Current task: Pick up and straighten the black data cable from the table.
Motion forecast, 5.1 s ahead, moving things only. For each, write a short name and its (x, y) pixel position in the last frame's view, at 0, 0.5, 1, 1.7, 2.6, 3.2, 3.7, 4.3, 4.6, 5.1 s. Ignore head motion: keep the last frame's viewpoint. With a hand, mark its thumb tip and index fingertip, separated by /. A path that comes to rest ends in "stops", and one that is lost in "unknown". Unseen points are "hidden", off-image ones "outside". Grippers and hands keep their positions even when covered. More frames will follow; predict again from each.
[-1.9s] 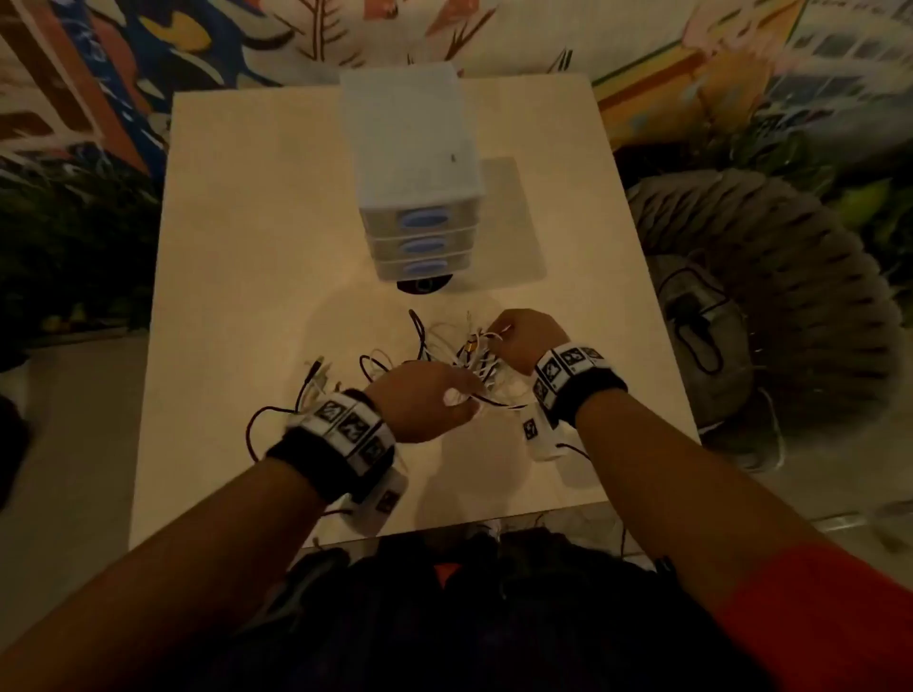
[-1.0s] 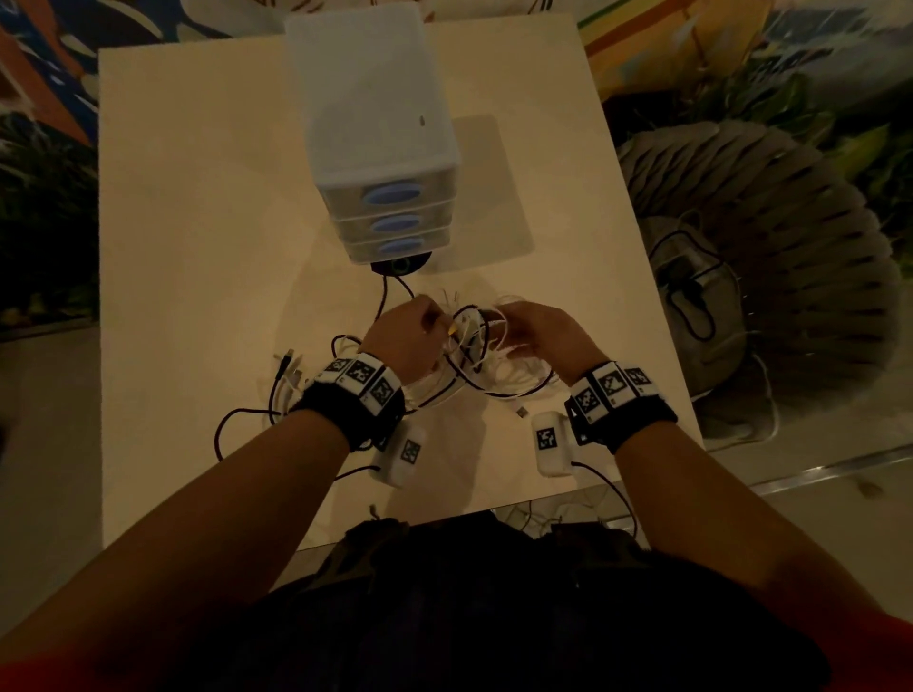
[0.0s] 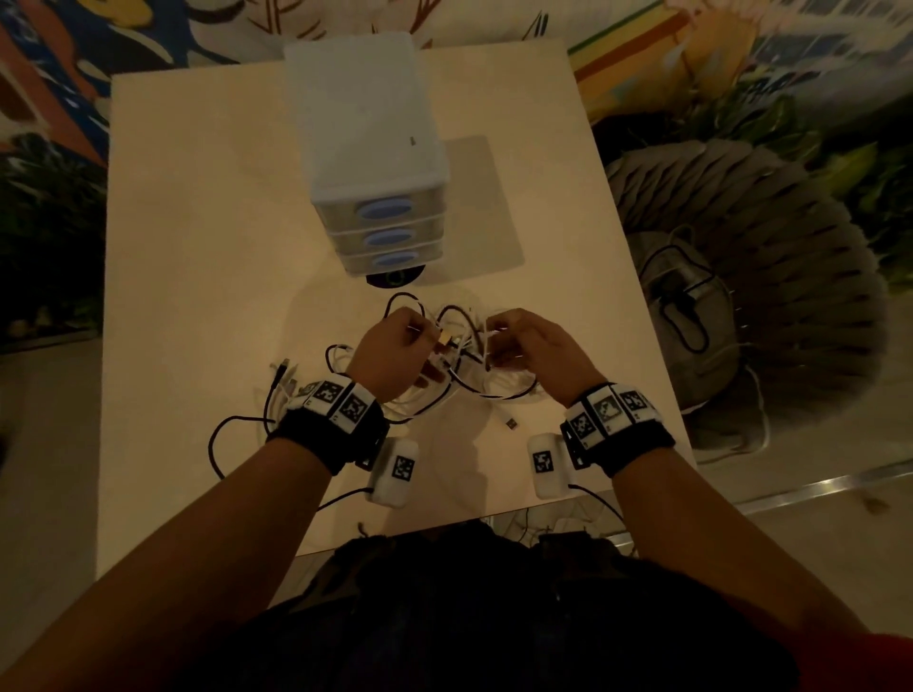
black data cable: (454, 360) (455, 360) (451, 363) (468, 353) (444, 334) (430, 343) (406, 367) (419, 366) (444, 358) (444, 348)
tangled bundle of white cables: (471, 360) (474, 358) (474, 356) (487, 366) (470, 366) (463, 370) (492, 358) (493, 354) (485, 343) (494, 345)
left hand: (437, 325)/(433, 337) (439, 333)/(437, 338) (429, 339)/(420, 366) (473, 346)/(475, 341) (448, 317)/(463, 309) (393, 308)/(406, 306) (378, 317)/(393, 318) (377, 324)/(403, 312) (458, 348)/(439, 342) (444, 340)/(418, 361)
right hand: (508, 316)/(486, 330) (498, 347)/(512, 323) (501, 345)/(497, 352) (502, 326)/(500, 327) (495, 333)/(482, 293) (491, 327)/(483, 320) (462, 379)/(452, 363) (452, 347)/(491, 379) (448, 362)/(470, 372) (468, 354)/(450, 346)

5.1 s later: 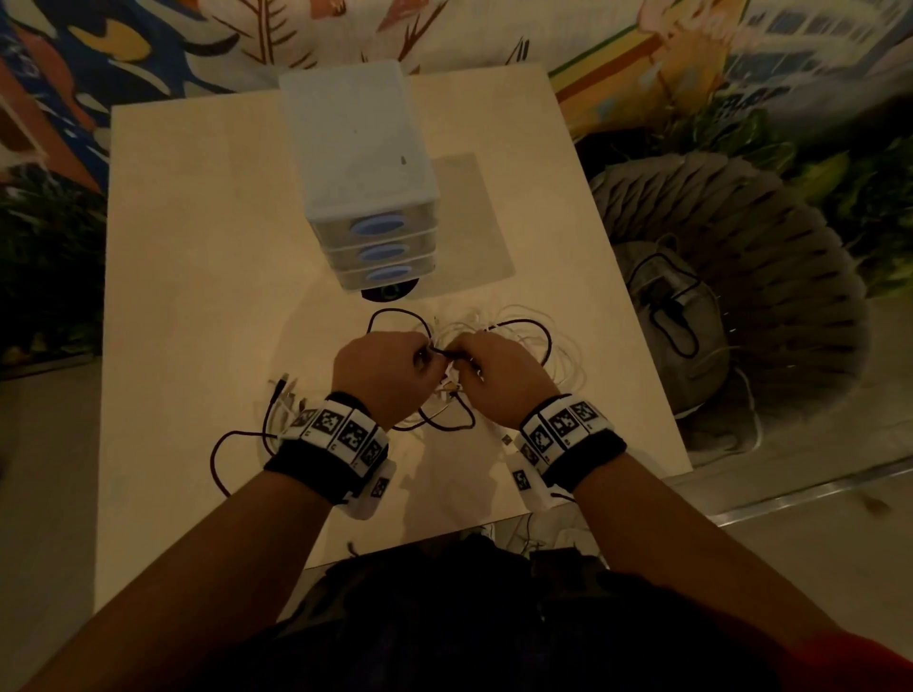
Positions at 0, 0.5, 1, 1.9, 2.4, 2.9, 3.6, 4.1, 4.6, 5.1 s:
black data cable: (439, 357) (426, 357) (462, 386) (455, 367) (453, 359) (447, 330) (507, 321) (492, 318) (481, 303) (467, 289)
tangled bundle of white cables: (488, 352) (456, 368) (466, 366) (484, 364) (484, 364) (489, 364) (502, 364) (506, 361) (501, 360) (500, 366)
left hand: (439, 349)/(415, 370) (391, 340)/(381, 364) (473, 401)/(470, 381) (410, 316)/(429, 352) (407, 329)/(416, 314) (510, 389)/(504, 359) (532, 384)/(522, 344) (503, 342)/(508, 338) (450, 368)/(456, 365) (438, 405)/(441, 386)
right hand: (463, 361)/(445, 355) (486, 333)/(485, 333) (500, 335)/(485, 318) (528, 361)/(549, 359) (526, 347)/(523, 357) (533, 308)/(511, 320) (499, 359)/(485, 368) (485, 391)/(481, 378) (599, 294)/(572, 309) (573, 247)/(545, 260)

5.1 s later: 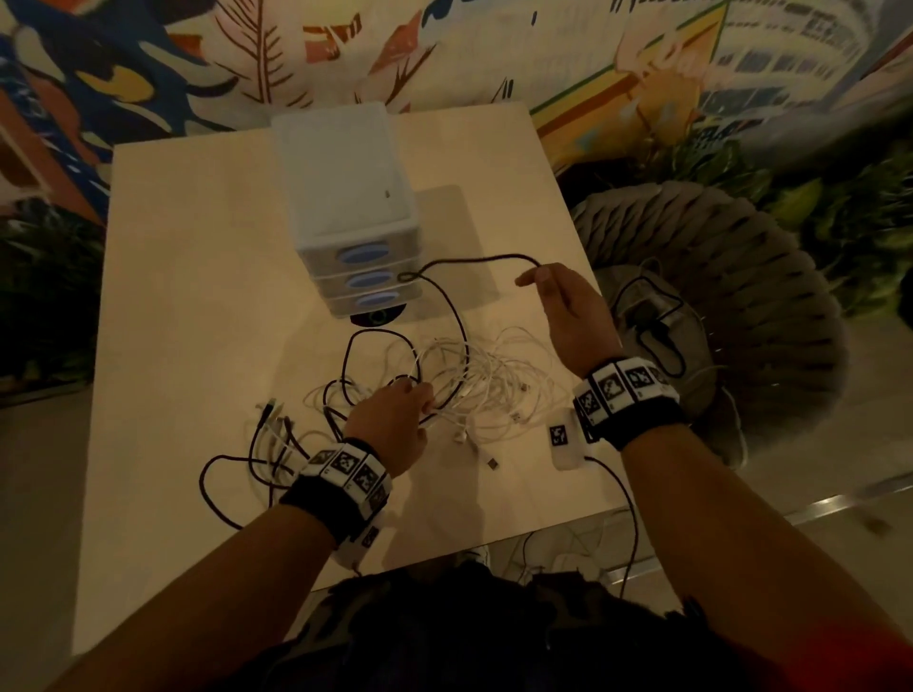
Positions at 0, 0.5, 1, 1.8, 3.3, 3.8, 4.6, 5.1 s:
black data cable: (449, 314) (413, 347) (409, 355) (407, 355) (421, 327) (413, 314) (408, 270) (394, 296)
tangled bundle of white cables: (485, 388) (471, 388) (454, 393) (455, 384) (452, 365) (444, 374) stops
left hand: (423, 427)/(427, 409) (411, 414)/(426, 404) (379, 386)/(391, 385) (399, 415)/(404, 409) (421, 367)/(431, 354) (364, 333)/(370, 292) (338, 234)/(343, 239) (434, 350)/(435, 328)
right hand: (548, 273)/(523, 285) (481, 293)/(477, 289) (482, 362)/(470, 350) (435, 403)/(437, 397) (438, 364)/(445, 369) (459, 348)/(462, 356) (458, 352)/(466, 361) (451, 307)/(449, 333)

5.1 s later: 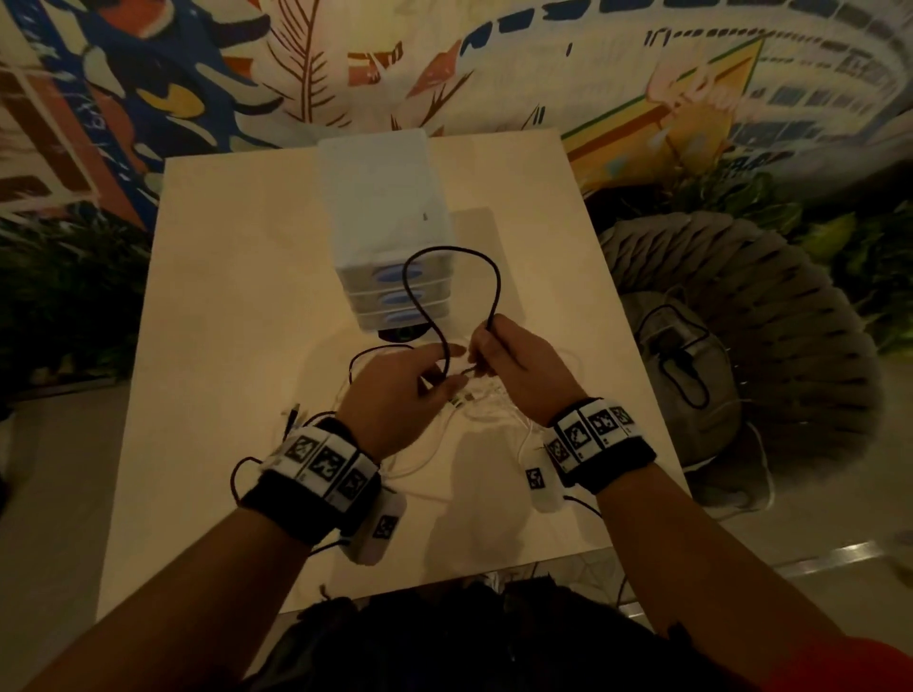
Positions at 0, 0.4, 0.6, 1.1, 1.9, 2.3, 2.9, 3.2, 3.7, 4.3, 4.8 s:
black data cable: (428, 317) (433, 336) (432, 348) (382, 344) (297, 348) (309, 375) (374, 402) (442, 381) (435, 369) (399, 391) (397, 402)
tangled bundle of white cables: (471, 399) (472, 404) (485, 395) (414, 423) (414, 423) (414, 423) (414, 423) (414, 423) (428, 422) (418, 416) (429, 411)
left hand: (465, 372)/(466, 350) (464, 360)/(466, 361) (463, 356)/(468, 365) (377, 379)/(381, 381) (152, 354)/(175, 340) (164, 319)/(184, 306) (338, 359)/(304, 266) (330, 436)/(299, 394) (383, 496)/(371, 485) (257, 413)/(268, 414) (294, 450)/(251, 442)
right hand: (483, 331)/(479, 355) (470, 356)/(469, 323) (455, 401)/(448, 394) (540, 391)/(537, 388) (442, 390)/(439, 394) (447, 421)/(433, 404) (380, 355)/(386, 386) (439, 325)/(444, 363) (447, 323)/(442, 337) (462, 360)/(467, 402) (485, 407)/(496, 402)

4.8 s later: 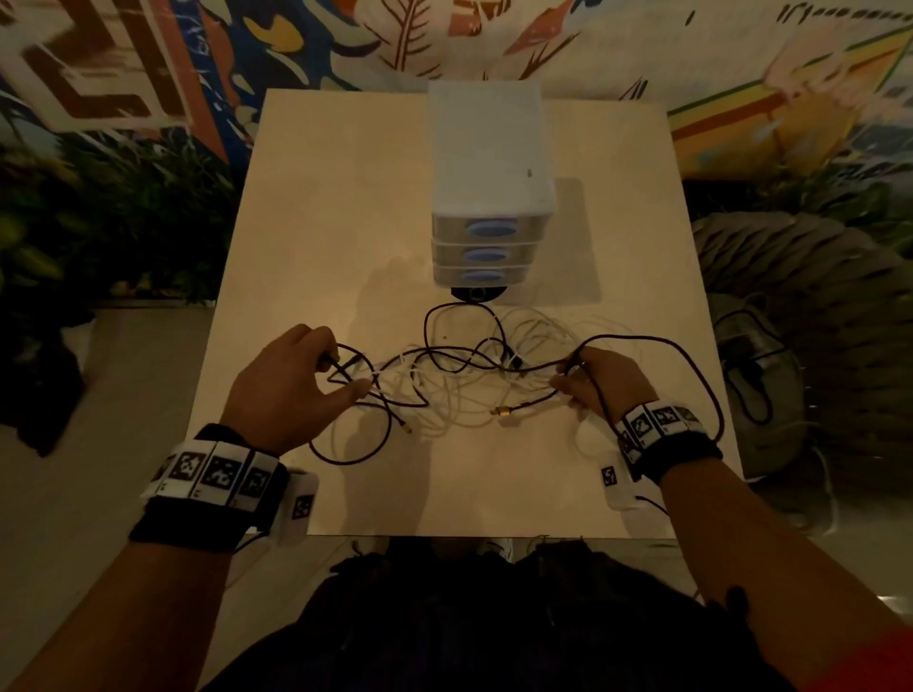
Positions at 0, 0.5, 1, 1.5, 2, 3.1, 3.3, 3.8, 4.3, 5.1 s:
black data cable: (471, 357) (473, 355) (464, 349) (430, 341) (402, 323) (414, 313) (427, 316) (427, 325) (439, 297) (413, 267)
tangled bundle of white cables: (499, 371) (517, 370) (527, 366) (534, 357) (534, 357) (544, 364) (548, 363) (505, 387) (505, 382) (491, 360)
left hand: (374, 383)/(335, 368) (356, 349)/(344, 359) (321, 335)/(329, 345) (308, 330)/(321, 333) (351, 326)/(363, 323) (284, 220)/(300, 221) (433, 340)/(435, 309) (317, 201)/(338, 203) (445, 299)/(449, 298) (251, 132)/(270, 141)
right hand: (552, 378)/(563, 376) (580, 380)/(614, 412) (714, 371)/(724, 356) (388, 383)/(398, 384) (350, 368)/(350, 365) (439, 359)/(437, 369) (432, 361)/(429, 366) (466, 359)/(460, 369) (450, 349)/(454, 348) (497, 316)/(496, 317)

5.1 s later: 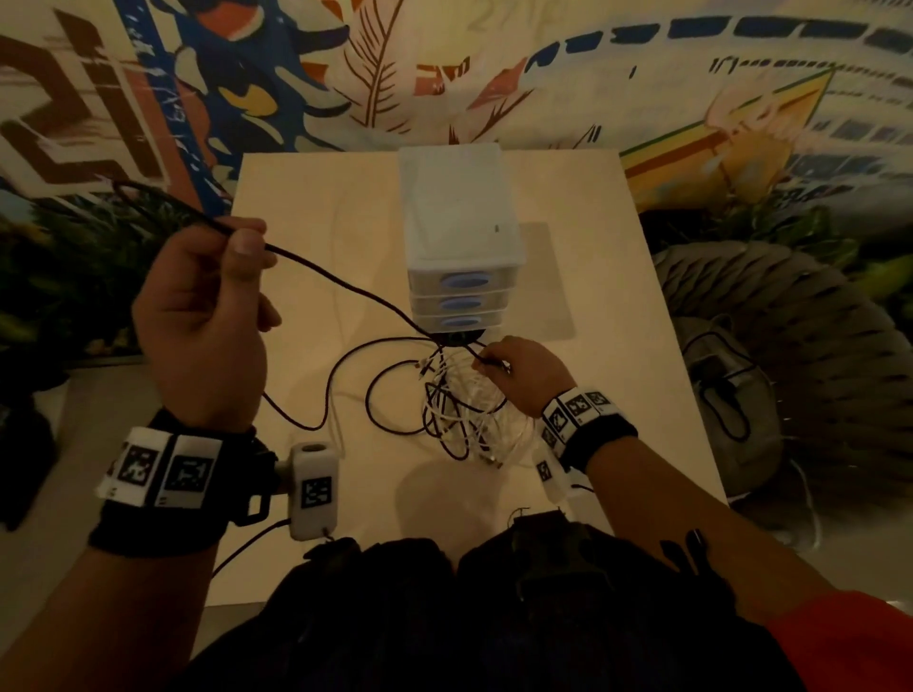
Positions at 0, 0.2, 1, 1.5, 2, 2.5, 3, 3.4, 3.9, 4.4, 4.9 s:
black data cable: (392, 328) (394, 358) (427, 356) (384, 354) (356, 369) (369, 378) (353, 376) (362, 376) (383, 367) (373, 353) (328, 363)
tangled bundle of white cables: (474, 407) (476, 405) (476, 403) (487, 406) (468, 417) (499, 412) stops
left hand: (234, 232)/(252, 238) (305, 262)/(320, 264) (422, 339)/(425, 344) (332, 302)/(342, 311) (260, 361)/(276, 377) (249, 428)/(262, 433) (239, 421)/(255, 417) (220, 407)/(237, 406) (222, 393)/(240, 391) (265, 339)/(251, 300) (248, 281)/(254, 293)
right hand: (476, 362)/(476, 363) (466, 356)/(464, 352) (476, 370)/(475, 341) (518, 371)/(505, 371) (462, 374)/(485, 343) (533, 374)/(521, 361) (437, 402)/(419, 390) (468, 397)/(461, 394) (478, 299)/(471, 301) (455, 275)/(435, 274) (399, 369)/(386, 375)

